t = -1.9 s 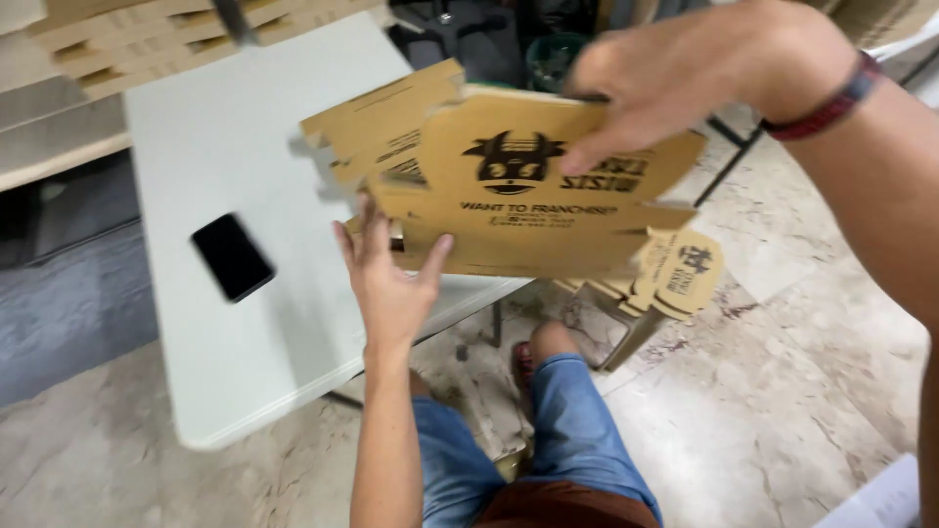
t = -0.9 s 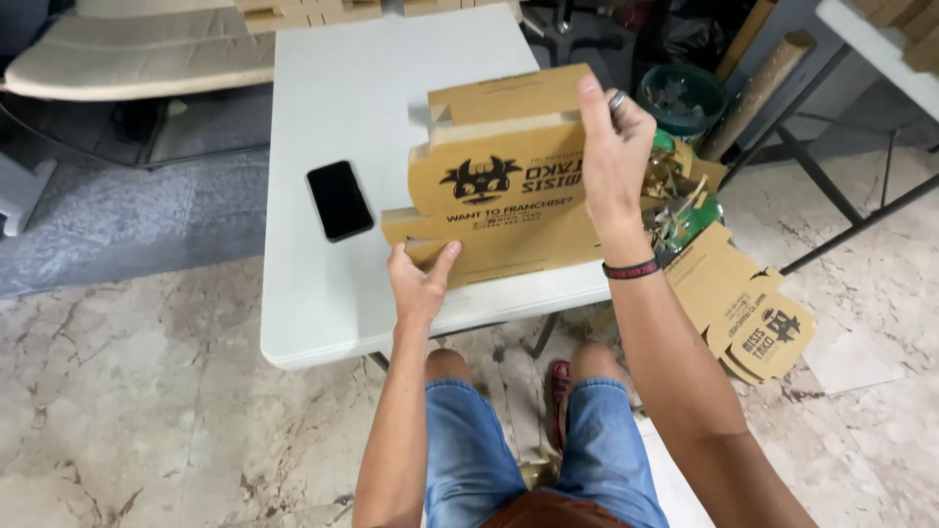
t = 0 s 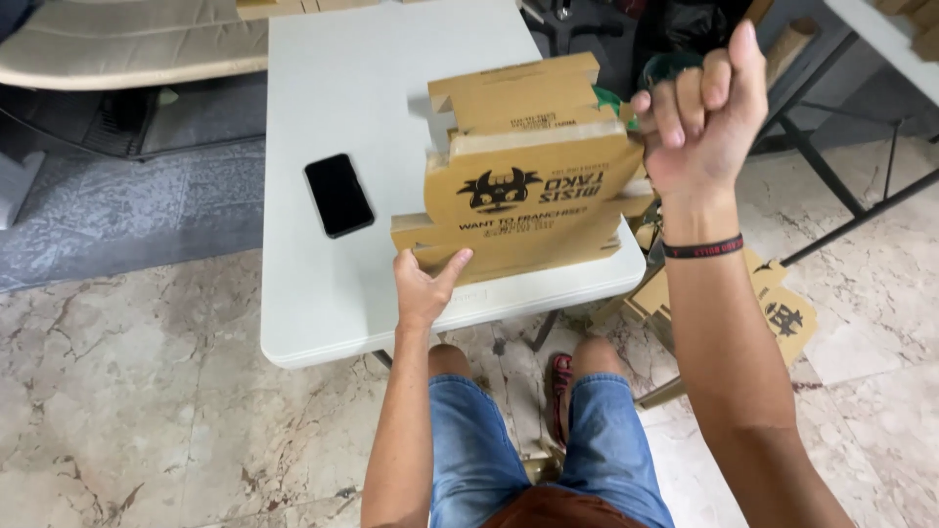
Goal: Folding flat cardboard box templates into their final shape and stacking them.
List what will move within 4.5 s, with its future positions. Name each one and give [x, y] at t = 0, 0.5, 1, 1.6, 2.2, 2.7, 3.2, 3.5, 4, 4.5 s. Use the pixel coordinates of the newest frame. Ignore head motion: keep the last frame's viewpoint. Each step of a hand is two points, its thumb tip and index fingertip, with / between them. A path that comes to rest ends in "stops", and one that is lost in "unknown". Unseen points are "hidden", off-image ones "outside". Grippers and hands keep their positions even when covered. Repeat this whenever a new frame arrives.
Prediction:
stack of printed cardboard box templates: [516, 210] [511, 217] [518, 247] [550, 350] [519, 450] [489, 465] [516, 479] [526, 482] [523, 481] [541, 471]
left hand: [468, 254]/[446, 254] [469, 254]/[453, 243] [455, 269]/[405, 231] [514, 367]/[495, 386] [448, 419]/[447, 386] [413, 443]/[414, 423] [510, 386]/[494, 368] [482, 398]/[474, 438] [464, 393]/[456, 437] [450, 401]/[453, 455]
right hand: [749, 35]/[712, 124] [463, 206]/[467, 128] [495, 237]/[538, 215] [613, 361]/[652, 388] [567, 366]/[577, 382] [523, 407]/[568, 406] [512, 450]/[561, 447] [516, 462]/[556, 443] [514, 464]/[544, 437] [625, 503]/[595, 469]

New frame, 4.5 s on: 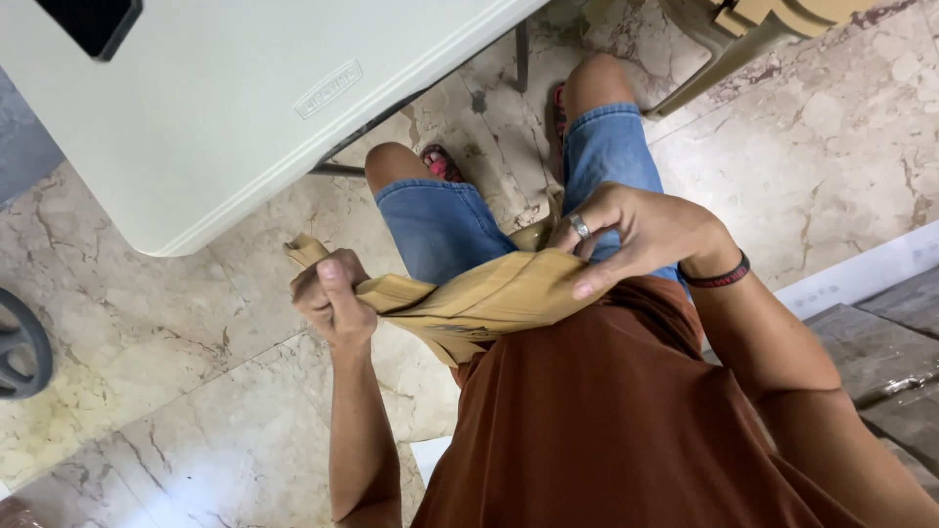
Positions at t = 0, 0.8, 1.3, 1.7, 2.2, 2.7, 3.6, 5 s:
stack of printed cardboard box templates: [469, 301] [472, 319] [468, 306] [472, 300] [474, 298] [464, 301] [463, 298] [458, 296]
left hand: [320, 266]/[366, 310] [307, 307]/[362, 326] [318, 293]/[353, 326] stops
right hand: [579, 304]/[543, 270] [560, 300]/[518, 285] [563, 321]/[514, 274] [553, 305]/[512, 268] [535, 278]/[494, 255] [543, 327]/[502, 278] [547, 308]/[502, 268] [533, 303]/[497, 267]

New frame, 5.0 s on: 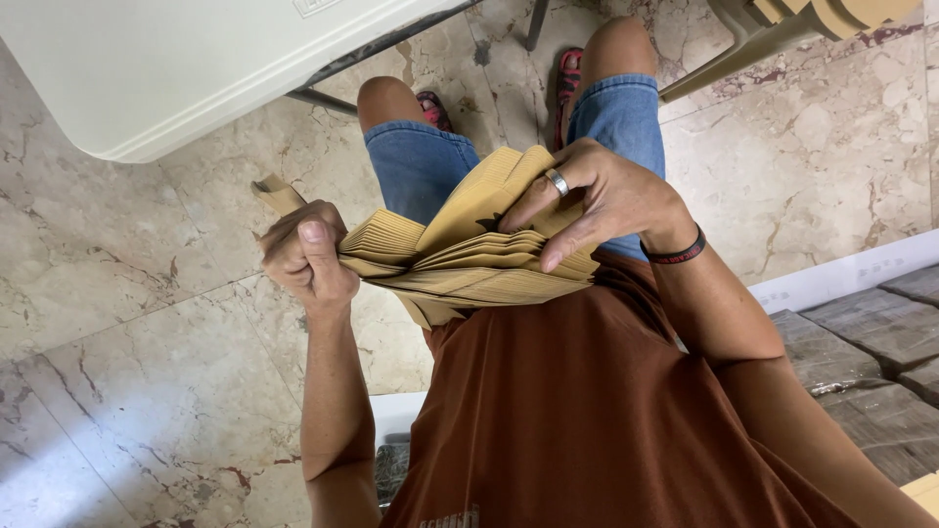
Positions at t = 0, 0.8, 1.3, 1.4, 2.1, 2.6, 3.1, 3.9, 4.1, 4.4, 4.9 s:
stack of printed cardboard box templates: [462, 252] [440, 244] [420, 256] [415, 257] [420, 261] stops
left hand: [309, 223]/[341, 263] [333, 165]/[344, 221] [304, 193]/[318, 243] [298, 206]/[314, 252] [279, 236]/[300, 279] [288, 234]/[300, 280] [290, 231]/[304, 278] [289, 241]/[307, 281] [290, 240]/[306, 283] [295, 232]/[308, 278] [297, 241]/[312, 281]
right hand: [541, 270]/[510, 226] [534, 246]/[496, 165] [502, 265]/[469, 174] [500, 268]/[463, 182] [508, 279]/[461, 200] [488, 212]/[463, 202] [496, 296]/[453, 220] [501, 276]/[459, 221] [484, 227]/[457, 211] [500, 251]/[447, 227] [495, 297]/[450, 230]

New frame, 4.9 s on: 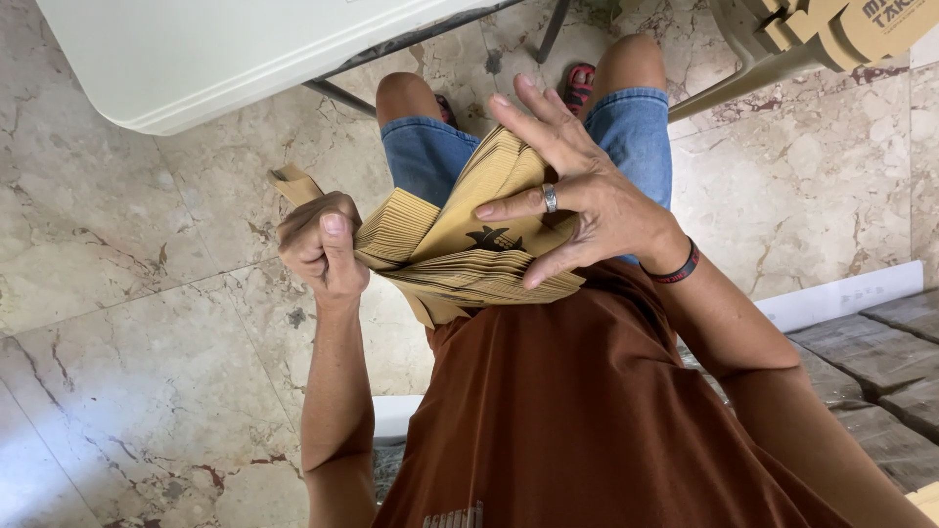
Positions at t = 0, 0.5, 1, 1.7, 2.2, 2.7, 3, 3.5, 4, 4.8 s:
stack of printed cardboard box templates: [445, 249] [443, 249] [440, 258] [448, 245] [444, 246] [442, 248] [440, 262] [432, 251] [424, 248] [436, 255]
left hand: [332, 212]/[337, 257] [331, 211]/[339, 257] [331, 202]/[331, 250] [337, 209]/[338, 247] [338, 217]/[338, 253] [337, 215]/[341, 250] [341, 215]/[346, 249] [352, 205]/[350, 242] [351, 196]/[350, 235] [332, 235]/[337, 260]
right hand: [519, 283]/[480, 214] [520, 266]/[480, 208] [501, 220]/[470, 205] [508, 283]/[476, 203] [518, 275]/[477, 206] [516, 272]/[479, 208] [505, 223]/[480, 200] [511, 213]/[466, 211] [502, 277]/[468, 205] [500, 281]/[462, 227]

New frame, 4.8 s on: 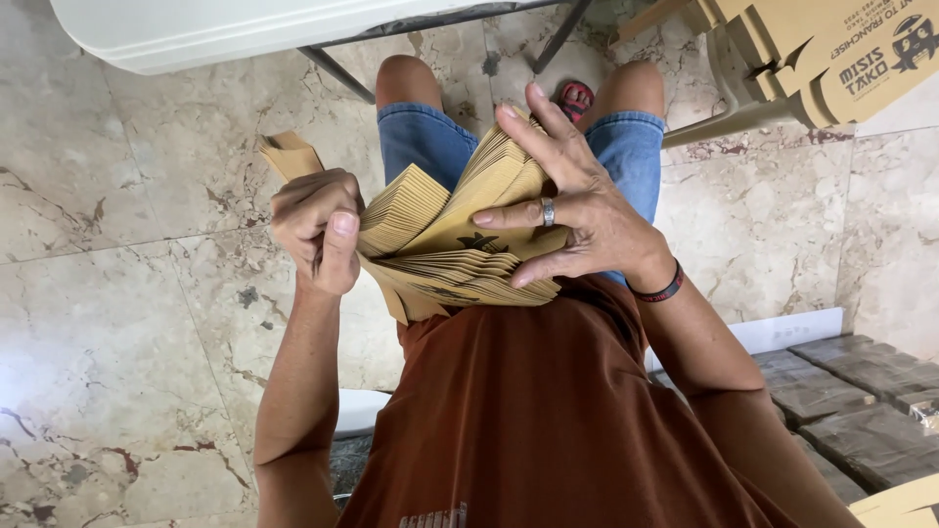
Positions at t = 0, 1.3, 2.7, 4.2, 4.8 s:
left hand: [347, 209]/[339, 238] [366, 191]/[353, 228] [355, 188]/[361, 211] [347, 235]/[351, 238] [350, 236]/[347, 239]

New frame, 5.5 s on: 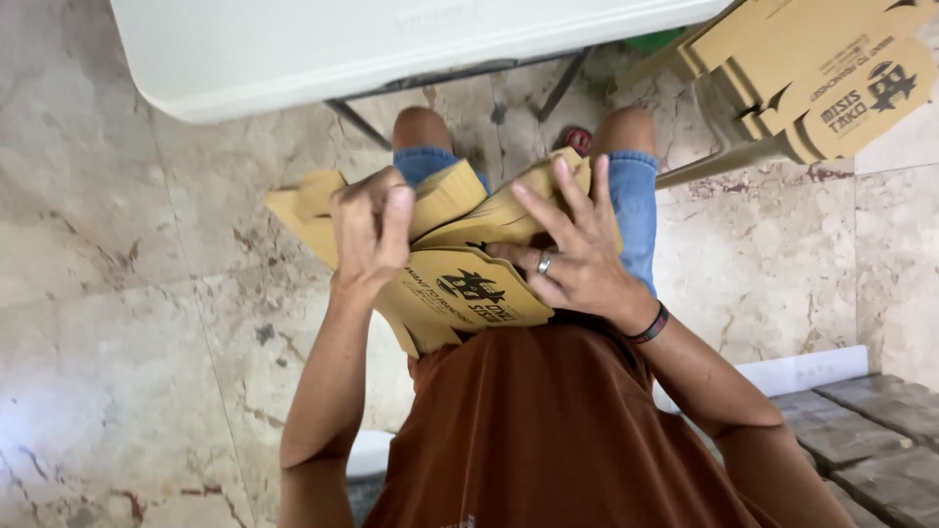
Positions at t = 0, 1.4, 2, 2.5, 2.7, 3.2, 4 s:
stack of printed cardboard box templates: [452, 257] [504, 227] [502, 224] [454, 266] [420, 263] outside outside
small bunch of cardboard box templates: hidden [818, 56] [826, 36] [809, 52] stops
left hand: [405, 191]/[400, 221] [469, 192]/[462, 143] [468, 198]/[451, 134] [427, 242]/[416, 197] [386, 254]/[380, 205] outside outside
right hand: [515, 255]/[489, 242] [885, 109]/[889, 115] [904, 75]/[892, 131] [599, 229]/[543, 246] [514, 283]/[503, 247] outside outside

